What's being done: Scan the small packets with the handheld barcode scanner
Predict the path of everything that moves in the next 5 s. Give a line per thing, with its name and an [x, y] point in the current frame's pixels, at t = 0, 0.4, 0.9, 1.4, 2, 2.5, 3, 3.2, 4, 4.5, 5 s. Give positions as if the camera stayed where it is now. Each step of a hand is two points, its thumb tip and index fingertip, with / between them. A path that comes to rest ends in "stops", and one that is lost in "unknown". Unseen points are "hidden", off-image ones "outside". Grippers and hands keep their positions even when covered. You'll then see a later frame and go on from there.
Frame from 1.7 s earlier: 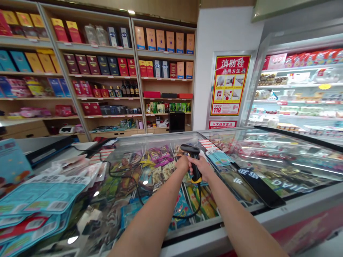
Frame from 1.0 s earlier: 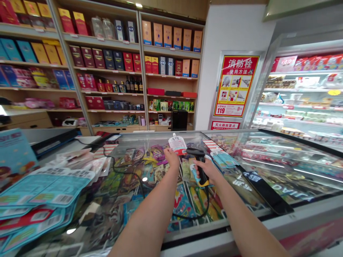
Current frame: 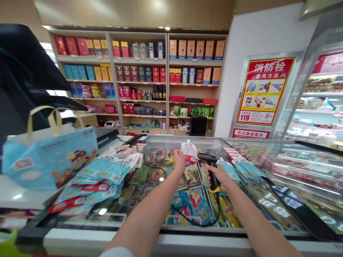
black and yellow barcode scanner: [212, 170] [170, 172] [138, 177] [168, 169] [224, 161] [221, 164] [218, 171] [217, 172] [205, 169] [154, 170] [131, 173]
red and white spouted pouch: [189, 153] [149, 154] [110, 167] stops
light blue spouted pouch: [230, 171] [230, 171] [230, 171] [230, 171] [223, 185] [206, 165] [191, 157] [190, 156] [184, 158] [150, 160] [106, 162]
left hand: [177, 152]/[178, 153] [138, 155]/[138, 156] [98, 164]/[100, 163] [135, 157]/[137, 154] [216, 180]/[211, 172] [196, 156]/[196, 158] [181, 150]/[181, 153] [180, 151]/[180, 153] [175, 152]/[175, 155] unknown
right hand: [203, 166]/[207, 170] [162, 170]/[167, 173] [127, 179]/[134, 179] [160, 168]/[165, 168] [215, 157]/[219, 161] [213, 160]/[216, 163] [208, 170]/[214, 174] [207, 171]/[214, 177] [197, 168]/[201, 170] [143, 169]/[150, 169] [118, 177]/[127, 175]

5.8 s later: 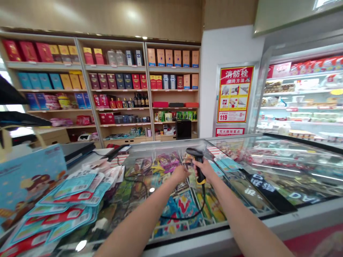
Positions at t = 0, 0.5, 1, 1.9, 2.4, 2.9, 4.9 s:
black and yellow barcode scanner: [198, 163] [209, 159] [206, 164] [200, 172] [180, 174] [118, 185] [204, 163]
light blue spouted pouch: [214, 168] [198, 163] [182, 158] [177, 156] [147, 158] [89, 170] hidden
left hand: [190, 173]/[185, 173] [204, 161]/[202, 164] [173, 157]/[173, 159] [170, 158]/[170, 159] [138, 159]/[138, 160] [74, 173]/[75, 172] unknown
right hand: [190, 161]/[194, 163] [202, 158]/[205, 158] [198, 163]/[201, 164] [192, 173]/[199, 175] [172, 173]/[177, 176] [102, 191]/[115, 188] [201, 160]/[197, 161]

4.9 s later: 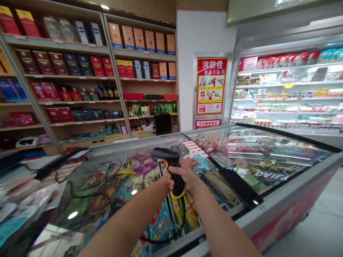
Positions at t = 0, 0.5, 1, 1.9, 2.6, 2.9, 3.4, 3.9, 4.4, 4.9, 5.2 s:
black and yellow barcode scanner: [173, 167] [170, 172] [172, 172] [170, 175] [170, 177] [159, 182] [89, 205] [29, 230] [56, 215] [158, 165] [165, 166]
light blue spouted pouch: hidden [162, 186] [164, 181] [143, 158] [141, 160] [129, 161] [46, 187] outside outside stops
light blue spouted pouch: hidden [164, 192] [164, 189] [155, 191] [157, 191] [149, 200] [149, 200] [149, 200] [149, 200] [150, 188] [158, 181]
right hand: [168, 166]/[165, 166] [165, 173]/[163, 172] [167, 171]/[165, 170] [161, 179]/[170, 181] [161, 181]/[168, 180] [147, 188]/[154, 182] [62, 222]/[88, 205] outside/[29, 228] [22, 235]/[51, 217] [147, 167]/[153, 167] [155, 166]/[160, 166]

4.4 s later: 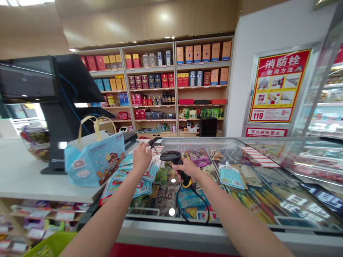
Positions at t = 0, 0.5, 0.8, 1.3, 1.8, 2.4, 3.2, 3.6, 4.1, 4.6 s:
black and yellow barcode scanner: [178, 165] [230, 155] [236, 157] [237, 160] [240, 165] [241, 169] [214, 161] [178, 162] [153, 166] [177, 161]
light blue spouted pouch: [231, 176] [226, 170] [229, 168] [209, 148] [213, 148] [214, 149] [189, 147] [156, 148] [135, 158] [135, 159]
left hand: [150, 151]/[150, 146] [228, 177]/[217, 169] [224, 173]/[219, 168] [205, 153]/[203, 151] [209, 153]/[207, 151] [210, 154]/[209, 151] [185, 152]/[185, 149] [150, 151]/[153, 147] [122, 160]/[125, 152] [148, 164]/[146, 155]
right hand: [171, 168]/[174, 166] [222, 154]/[224, 156] [228, 155]/[230, 157] [228, 158]/[232, 161] [231, 162]/[237, 166] [233, 168]/[239, 172] [206, 161]/[211, 164] [170, 162]/[175, 163] [144, 167]/[149, 167] [170, 161]/[172, 161]

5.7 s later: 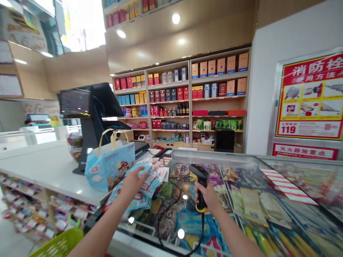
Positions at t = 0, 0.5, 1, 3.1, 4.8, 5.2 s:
black and yellow barcode scanner: [201, 184] [201, 185] [200, 184] [195, 191] [263, 188] [211, 180]
light blue spouted pouch: [140, 170] hidden hidden [174, 165] [271, 186] [271, 186]
right hand: [194, 181]/[195, 183] [192, 181]/[195, 183] [193, 182]/[195, 183] [187, 190]/[191, 193] [251, 182]/[257, 188] [202, 177]/[208, 183]

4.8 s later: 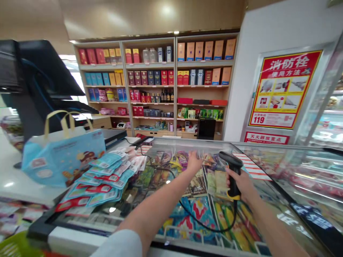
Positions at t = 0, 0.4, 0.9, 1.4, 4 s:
black and yellow barcode scanner: [233, 173] [187, 169] [164, 174] [166, 178] [243, 173]
light blue spouted pouch: [106, 161] [108, 160] [110, 159] [146, 154] [233, 164]
left hand: [202, 160]/[199, 152] [135, 152]/[129, 147] [115, 154]/[106, 153] [144, 154]/[146, 153] unknown
right hand: [223, 168]/[228, 173] [178, 167]/[184, 172] [155, 172]/[161, 174] [157, 177]/[164, 181] [233, 167]/[238, 172]

